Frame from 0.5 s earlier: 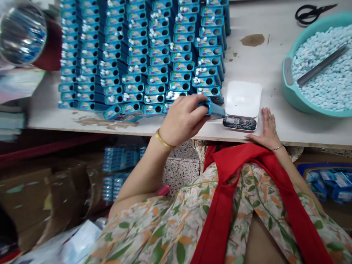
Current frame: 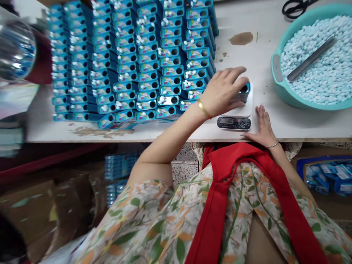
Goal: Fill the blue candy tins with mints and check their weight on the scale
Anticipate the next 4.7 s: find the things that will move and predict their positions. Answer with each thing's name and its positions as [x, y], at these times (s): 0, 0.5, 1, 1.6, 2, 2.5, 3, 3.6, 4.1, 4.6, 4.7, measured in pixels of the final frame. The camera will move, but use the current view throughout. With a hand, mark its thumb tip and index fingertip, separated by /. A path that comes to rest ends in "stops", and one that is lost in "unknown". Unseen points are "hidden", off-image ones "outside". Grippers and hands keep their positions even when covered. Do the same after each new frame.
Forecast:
blue candy tin: [241, 92] [237, 91] [237, 91] [253, 99] [242, 100] [246, 101] [243, 99] [243, 99] [243, 98] [248, 107] [246, 106]
handful of pale blue mints: hidden hidden hidden hidden hidden [268, 116] [272, 127] [275, 126] [264, 122] [261, 120] [262, 120]
left hand: [241, 95]/[240, 90] [215, 128]/[220, 126] [221, 129]/[224, 126] [251, 107]/[254, 98] [239, 109]/[246, 103] [248, 110]/[244, 95] [233, 104]/[229, 80] [231, 105]/[226, 82] [244, 109]/[242, 88] [245, 115]/[247, 101] [245, 114]/[245, 99]
right hand: [242, 136]/[258, 105] [246, 130]/[265, 103] [255, 131]/[269, 107] [276, 104]/[259, 102] [259, 104]/[258, 102] [270, 109]/[269, 107] [273, 118]/[270, 119] [277, 117]/[274, 117] [267, 114]/[263, 114] [264, 111]/[265, 111] [265, 111]/[265, 111]

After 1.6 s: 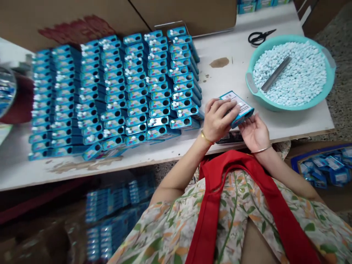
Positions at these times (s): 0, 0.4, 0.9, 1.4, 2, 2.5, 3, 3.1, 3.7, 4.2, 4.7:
blue candy tin: [237, 108] [227, 111] [230, 111] [227, 109] [227, 109] [228, 108] [233, 115] [232, 114] [230, 111] stops
handful of pale blue mints: hidden hidden [253, 121] [258, 130] [260, 128] [251, 127] [247, 125] [247, 125] [258, 129] stops
left hand: [236, 115]/[238, 107] [226, 119]/[231, 112] [234, 118]/[229, 105] [219, 115]/[212, 95] [217, 115]/[210, 97] [231, 118]/[226, 100] [232, 123]/[232, 110] [232, 122]/[230, 109] [228, 117]/[220, 94] [206, 108]/[205, 97] [231, 121]/[231, 101]
right hand: [257, 109]/[242, 109] [243, 112]/[241, 110] [253, 114]/[252, 113] [258, 122]/[256, 123] [261, 120]/[258, 120] [251, 119]/[248, 120] [248, 117]/[248, 117] [248, 117]/[248, 117] [255, 122]/[257, 122] [258, 127]/[259, 125] [259, 126]/[259, 126]

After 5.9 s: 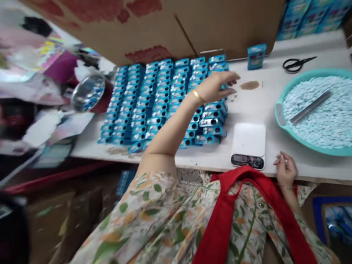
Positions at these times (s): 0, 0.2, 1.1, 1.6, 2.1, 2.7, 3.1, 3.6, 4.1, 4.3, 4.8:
blue candy tin: [208, 139] [214, 134] [253, 137] [248, 140] [248, 140] [254, 136] [246, 138] [249, 137] stops
handful of pale blue mints: [285, 163] [286, 163] [284, 169] [276, 167] [276, 164] [266, 151] [262, 150] [271, 155] [278, 164] [281, 164] [272, 163]
left hand: [233, 95]/[238, 86] [214, 139]/[215, 134] [256, 146]/[257, 135] [225, 142]/[227, 130] [238, 145]/[237, 129] [251, 147]/[254, 140] [243, 147]/[247, 145] [248, 146]/[245, 132] [233, 142]/[232, 125] [230, 141]/[232, 124] [248, 148]/[247, 128]
right hand: [281, 160]/[279, 155] [281, 157]/[280, 154] [284, 161]/[282, 161] [278, 159]/[273, 159] [276, 158]/[273, 156] [272, 142]/[268, 142] [263, 140]/[263, 140] [273, 147]/[272, 146] [280, 157]/[277, 154] [284, 157]/[281, 156] [276, 154]/[272, 153]

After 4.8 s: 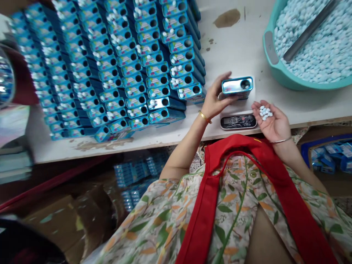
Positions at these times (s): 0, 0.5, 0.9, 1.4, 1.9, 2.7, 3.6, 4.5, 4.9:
handful of pale blue mints: [266, 112] [257, 109] [267, 111] [268, 123] [270, 127] [269, 113] [271, 130] [272, 128] [272, 127]
left hand: [238, 99]/[233, 75] [237, 103]/[244, 95] [239, 95]/[233, 77] [264, 129]/[268, 125] [264, 127]/[267, 123] [253, 85]/[250, 85] [265, 123]/[268, 110] [208, 79]/[208, 64] [222, 87]/[217, 65]
right hand: [270, 101]/[266, 101] [257, 97]/[258, 92] [270, 99]/[268, 97] [268, 114]/[264, 111] [270, 119]/[267, 115] [272, 102]/[268, 99] [270, 118]/[267, 119] [272, 116]/[267, 117] [272, 115]/[267, 118]

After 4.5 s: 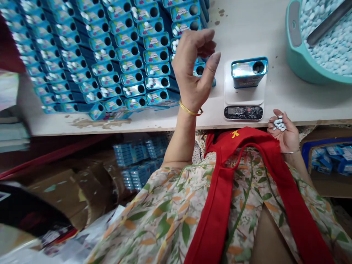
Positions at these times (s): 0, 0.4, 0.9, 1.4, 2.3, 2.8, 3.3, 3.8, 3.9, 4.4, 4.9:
blue candy tin: [249, 72] [249, 72] outside outside stops
blue candy tin: [201, 72] [201, 72] [201, 72] [201, 72] [255, 73] [250, 74] [250, 74] [250, 74] [250, 74] [250, 74] [254, 30]
handful of pale blue mints: [279, 124] [279, 123] [282, 119] [283, 118] [278, 123] [283, 121] [279, 117] [271, 113] [271, 113] [272, 114] [274, 112]
left hand: [217, 57]/[220, 36] [232, 70]/[229, 42] outside outside [253, 78]/[254, 75] [207, 60]/[204, 55] [228, 80]/[223, 64] [242, 97]/[238, 68] [246, 97]/[243, 69] [253, 83]/[259, 68] [255, 33]/[259, 9]
right hand: [281, 111]/[275, 112] [281, 110]/[275, 113] [284, 109]/[277, 110] [283, 110]/[276, 111] [279, 114]/[273, 112] [285, 109]/[279, 110] [281, 105]/[276, 105] [271, 102]/[266, 101] [271, 102]/[265, 101] [272, 102]/[266, 101] [275, 103]/[270, 103]

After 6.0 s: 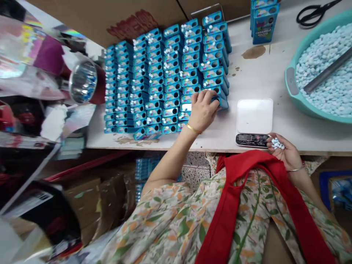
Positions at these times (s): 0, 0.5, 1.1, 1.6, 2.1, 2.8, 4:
blue candy tin: [218, 103] [264, 112] [257, 112] stops
handful of pale blue mints: [277, 144] [286, 150] [284, 148] [281, 145] stops
left hand: [222, 106]/[219, 105] [266, 116]/[266, 109] [224, 106]/[223, 102] [235, 113]/[237, 107] [255, 131]/[257, 112] [265, 122]/[264, 103] [222, 97]/[219, 98]
right hand: [276, 136]/[271, 135] [286, 142]/[282, 140] [284, 139]/[279, 137] [281, 135]/[277, 135] [277, 135]/[273, 133] stops

